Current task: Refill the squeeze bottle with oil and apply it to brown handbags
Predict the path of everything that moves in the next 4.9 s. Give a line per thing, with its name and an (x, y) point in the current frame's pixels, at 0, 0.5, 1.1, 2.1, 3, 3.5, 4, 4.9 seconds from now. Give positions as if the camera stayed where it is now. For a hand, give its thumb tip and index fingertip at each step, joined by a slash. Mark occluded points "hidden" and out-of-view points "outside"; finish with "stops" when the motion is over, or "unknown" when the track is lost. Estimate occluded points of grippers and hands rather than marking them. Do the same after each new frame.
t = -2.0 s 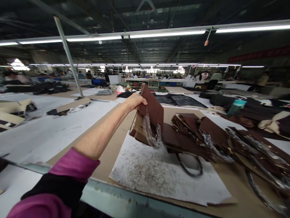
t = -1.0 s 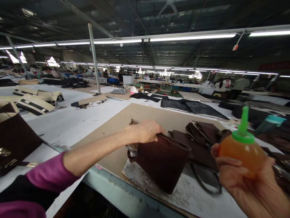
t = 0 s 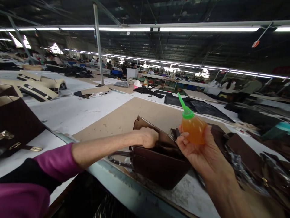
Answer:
brown leather handbag: (159, 157) (154, 156) (154, 156) (157, 154) (150, 149) (140, 149) stops
orange squeeze bottle with green nozzle: (193, 127) (192, 128) (190, 130) (188, 138) (209, 152) (220, 159) (211, 153) (205, 158)
left hand: (148, 146)/(150, 146) (97, 115)/(103, 114) (141, 148)/(138, 139) (148, 129)/(144, 129) (160, 110)/(160, 112) (157, 125)/(158, 127) stops
right hand: (205, 125)/(193, 119) (203, 125)/(192, 119) (201, 124)/(188, 122) (203, 129)/(185, 126) unknown

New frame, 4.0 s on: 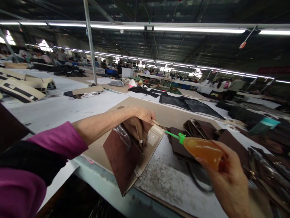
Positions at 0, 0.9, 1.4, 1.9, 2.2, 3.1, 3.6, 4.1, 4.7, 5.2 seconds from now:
brown leather handbag: (132, 151) (132, 150) (132, 147) (133, 145) (132, 146) (125, 129) (113, 155) (111, 158) (106, 162) hidden
orange squeeze bottle with green nozzle: (202, 151) (197, 156) (190, 161) (177, 174) (171, 179) (170, 168) (161, 160) (157, 159) (155, 167) (154, 173)
right hand: (198, 158)/(212, 143) (194, 162)/(206, 147) (189, 167)/(197, 153) (176, 179)/(182, 165) (169, 185)/(175, 170) (171, 170)/(174, 161) (158, 164)/(166, 154) (155, 161)/(162, 153) (154, 168)/(160, 160) (154, 173)/(157, 165)

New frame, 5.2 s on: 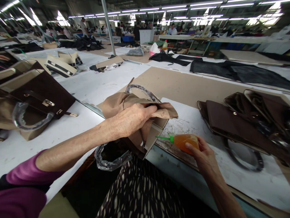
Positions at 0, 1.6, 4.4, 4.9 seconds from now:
brown leather handbag: hidden (139, 127) (185, 114) (180, 123)
orange squeeze bottle with green nozzle: (185, 143) (182, 164) hidden hidden
right hand: (186, 143)/(189, 137) (184, 162)/(183, 156) unknown

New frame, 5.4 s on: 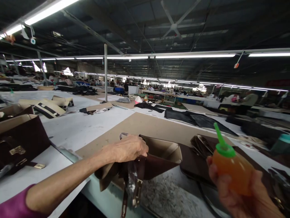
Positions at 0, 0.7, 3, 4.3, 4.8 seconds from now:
brown leather handbag: (145, 162) (132, 153) (145, 162) (143, 170) (141, 172)
orange squeeze bottle with green nozzle: (232, 168) (164, 131) (185, 144) hidden hidden
left hand: (142, 153)/(140, 158) (127, 140)/(122, 149) (146, 134)/(145, 134) (157, 148)/(160, 146) (157, 150)/(160, 150)
right hand: (231, 168)/(215, 156) (170, 126)/(168, 127) (193, 138)/(187, 137) unknown

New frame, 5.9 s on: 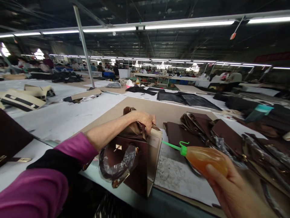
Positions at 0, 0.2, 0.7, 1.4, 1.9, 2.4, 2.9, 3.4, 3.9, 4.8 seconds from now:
brown leather handbag: (131, 156) (132, 156) (133, 156) (142, 146) (145, 160) (140, 161) (136, 155) (136, 154) stops
orange squeeze bottle with green nozzle: (205, 160) (204, 156) (201, 153) (209, 163) (215, 172) (210, 168) (201, 156) (199, 155) (198, 158) (189, 180)
left hand: (148, 134)/(149, 131) (149, 135)/(150, 132) (150, 136)/(151, 133) (156, 140)/(153, 133) (158, 141)/(154, 133) (157, 138)/(155, 136) (153, 137)/(154, 135) (152, 136)/(153, 135) (152, 136)/(153, 135) (150, 136)/(152, 136)
right hand: (204, 162)/(207, 150) (201, 158)/(212, 147) (198, 158)/(207, 143) (204, 170)/(213, 152) (215, 179)/(215, 161) (211, 175)/(215, 159) (198, 161)/(209, 148) (196, 160)/(202, 145) (194, 163)/(204, 148) (188, 185)/(192, 170)

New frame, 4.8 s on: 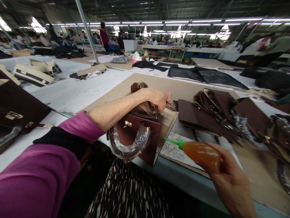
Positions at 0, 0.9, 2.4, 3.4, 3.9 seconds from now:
brown leather handbag: (143, 126) (132, 142) (123, 132) (121, 134) (122, 134)
orange squeeze bottle with green nozzle: (201, 155) (188, 161) (174, 136) (174, 142) (172, 150)
left hand: (160, 111)/(162, 111) (143, 129)/(150, 130) (136, 125)/(140, 124) (136, 128)/(139, 126) (135, 130)/(139, 126)
right hand: (200, 159)/(206, 146) (186, 166)/(192, 152) (173, 138)/(179, 131) (174, 141)/(176, 136) (172, 148)/(173, 140)

